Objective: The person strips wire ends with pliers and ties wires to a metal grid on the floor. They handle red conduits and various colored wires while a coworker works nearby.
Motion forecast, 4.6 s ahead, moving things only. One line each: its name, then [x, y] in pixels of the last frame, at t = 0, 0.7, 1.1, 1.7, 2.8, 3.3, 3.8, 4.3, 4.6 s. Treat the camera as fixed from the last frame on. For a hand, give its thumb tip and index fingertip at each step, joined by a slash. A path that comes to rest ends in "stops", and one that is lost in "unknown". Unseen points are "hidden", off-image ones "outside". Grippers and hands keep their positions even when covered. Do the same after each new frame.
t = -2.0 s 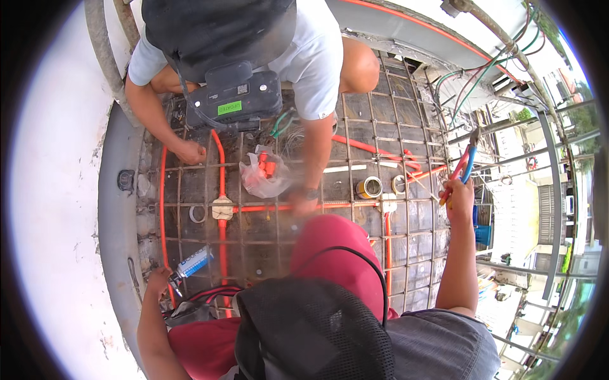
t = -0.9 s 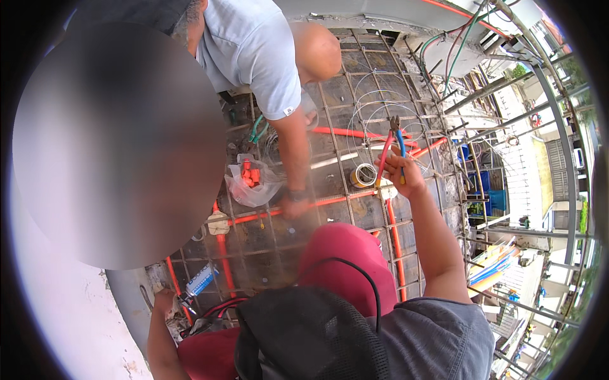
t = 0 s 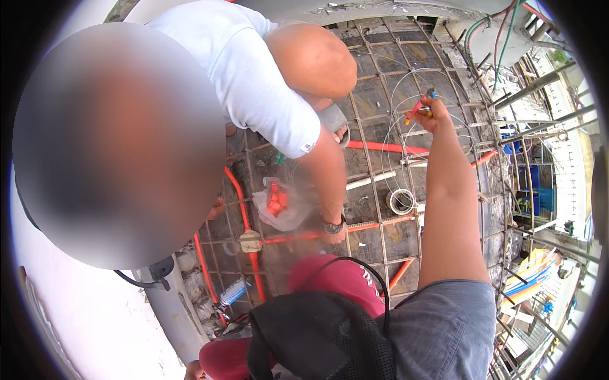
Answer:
red and blue handled pliers: [424, 104] [425, 127] [438, 94] [440, 96] [371, 82] [380, 75] [392, 70] [385, 87] [381, 87]
left hand: [206, 359]/[208, 363] [206, 271]/[204, 273] [217, 263]/[213, 270] [203, 289]/[202, 298] [161, 290]/[163, 299] [185, 309]/[187, 317] [188, 317]/[190, 324] [201, 317]/[202, 323] [209, 315]/[210, 321]
right hand: [421, 100]/[420, 102] [411, 139]/[413, 134] [422, 100]/[423, 97] [423, 110]/[425, 104] [367, 98]/[373, 81] [367, 87]/[377, 74] [367, 86]/[374, 70] [369, 100]/[378, 87] [367, 104]/[371, 95]

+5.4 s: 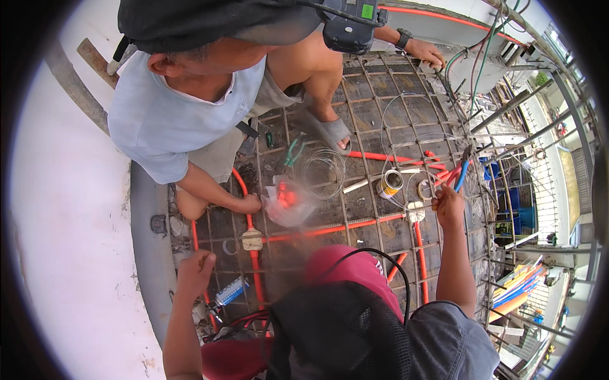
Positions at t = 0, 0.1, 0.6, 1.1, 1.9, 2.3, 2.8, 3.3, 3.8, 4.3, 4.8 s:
red and blue handled pliers: [460, 173] [467, 185] [454, 250] [464, 270] [419, 248] [447, 253] [384, 297] [202, 274] [247, 283] [251, 264] [249, 265]
short piece of thin tie wire: hidden hidden hidden hidden hidden [295, 233] [182, 251] [180, 266] [177, 280] [202, 299] [245, 285]
left hand: [212, 260]/[210, 260] [246, 226]/[243, 221] [454, 172]/[475, 156] [456, 204]/[450, 198] [364, 246]/[356, 250] [287, 238]/[280, 254] [180, 255]/[183, 273] [177, 265]/[181, 280] [167, 272]/[173, 284] [161, 280]/[168, 285] [239, 294]/[238, 291]
right hand: [441, 187]/[449, 176] [448, 208]/[459, 189] [437, 281]/[443, 270] [448, 302]/[461, 273] [419, 282]/[421, 265] [441, 291]/[441, 261] [391, 326]/[374, 307] [224, 299]/[228, 282] [249, 295]/[244, 287] [258, 278]/[259, 270] [251, 278]/[252, 268]

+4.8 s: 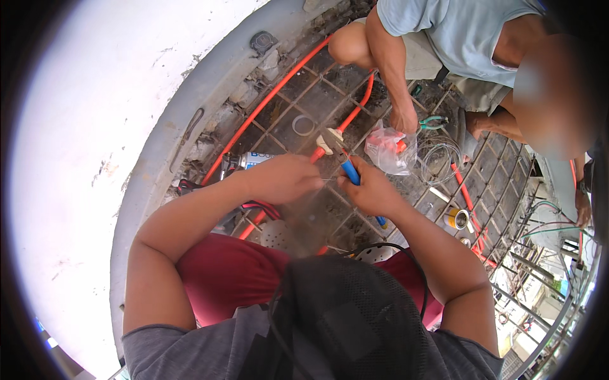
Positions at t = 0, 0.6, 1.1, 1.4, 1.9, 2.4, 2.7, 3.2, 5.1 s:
red and blue handled pliers: [348, 167] [354, 170] [344, 171] [343, 174] [354, 174] [367, 158] [362, 155] [320, 176] [347, 192]
short piece of thin tie wire: [324, 180] [297, 147] [297, 158] [301, 165] [301, 147] [328, 162] [311, 135] [298, 142] [281, 168]
left hand: [316, 185]/[310, 179] [282, 150]/[270, 156] [278, 162]/[267, 167] [280, 171]/[266, 175] [288, 151]/[273, 160] [312, 164]/[302, 178] [288, 146]/[285, 157] [289, 145]/[289, 153] [287, 150]/[287, 156]
right hand: [341, 180]/[344, 171] [352, 185]/[357, 188] [340, 187]/[338, 186] [335, 189]/[335, 194] [344, 183]/[353, 194] [358, 147]/[352, 151] [358, 152]/[351, 156] [322, 194]/[325, 189] [346, 204]/[351, 201]

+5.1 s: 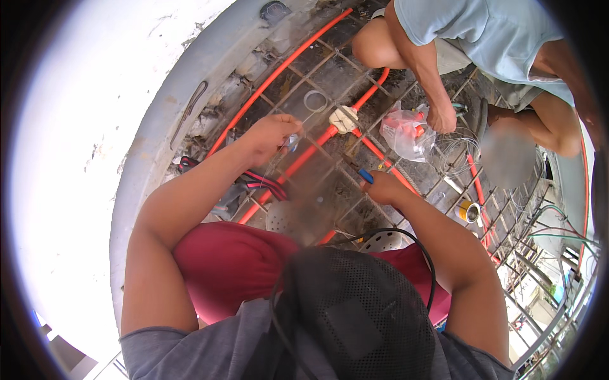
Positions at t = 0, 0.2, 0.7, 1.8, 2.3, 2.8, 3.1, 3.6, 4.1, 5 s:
short piece of thin tie wire: [293, 144] [299, 137] [331, 129] [355, 90] [349, 100] [342, 108] [341, 109] [350, 162] [344, 160] [361, 95]
left hand: [300, 125]/[300, 132] [308, 110]/[310, 117] [330, 109]/[333, 119] [322, 88]/[335, 81] [345, 106]/[350, 101] [337, 100]/[340, 104] [336, 103]/[340, 109] [334, 96]/[336, 95] [330, 94]/[335, 91] [352, 97]/[357, 90]
right hand: [359, 185]/[365, 182] [367, 179]/[375, 167] [356, 104]/[351, 111] [365, 99]/[357, 99] [357, 109]/[349, 112] [342, 115]/[337, 120] [339, 112]/[335, 122] [338, 114]/[329, 124] [334, 112]/[330, 111] [364, 94]/[358, 99]

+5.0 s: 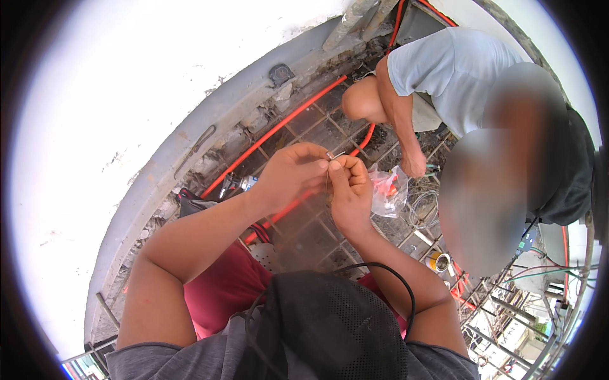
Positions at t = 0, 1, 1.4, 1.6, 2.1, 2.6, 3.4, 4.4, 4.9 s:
short piece of thin tie wire: [331, 161] [294, 213] [285, 215] [281, 222] [271, 227] [320, 168] [313, 189] [315, 192] [318, 193]
left hand: [324, 163]/[329, 158] [319, 158]/[327, 160] [320, 161]/[327, 162] [316, 161]/[320, 164] [309, 168]/[310, 174] [313, 161]/[311, 166] [309, 192]/[307, 192] [307, 195]/[311, 187] [309, 195]/[313, 188]
right hand: [333, 161]/[329, 165] [326, 166]/[327, 167] [324, 169]/[325, 168] [322, 170]/[324, 169] [319, 175]/[322, 174] [324, 173]/[320, 173] [318, 186]/[312, 190] [322, 187]/[318, 194] [323, 189]/[321, 198]

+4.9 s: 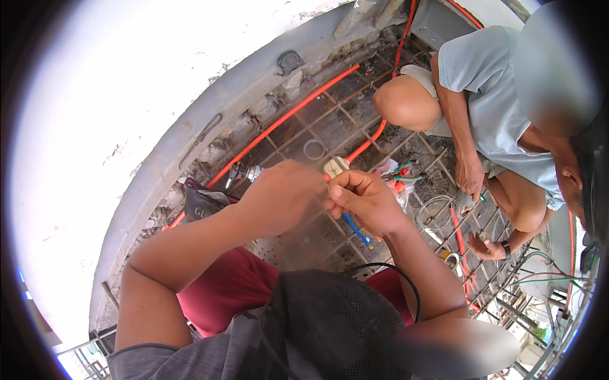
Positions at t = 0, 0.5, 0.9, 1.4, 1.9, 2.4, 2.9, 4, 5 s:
short piece of thin tie wire: [326, 190] [328, 200] [331, 207] [320, 202] [234, 263] [234, 266] [247, 262] [252, 251] [261, 241]
left hand: [317, 191]/[321, 184] [319, 209]/[324, 201] [318, 208]/[327, 199] [315, 206]/[319, 202] [321, 211]/[320, 206] [321, 213]/[324, 203] [317, 206]/[322, 198] [315, 193]/[316, 189] [315, 171]/[318, 175]
right hand: [332, 186]/[329, 195] [330, 201]/[337, 216] [331, 213]/[342, 227] [320, 205]/[340, 222] [322, 202]/[330, 222] [326, 204]/[325, 217] [325, 205]/[329, 205] [329, 191]/[327, 183] [319, 193]/[320, 192]

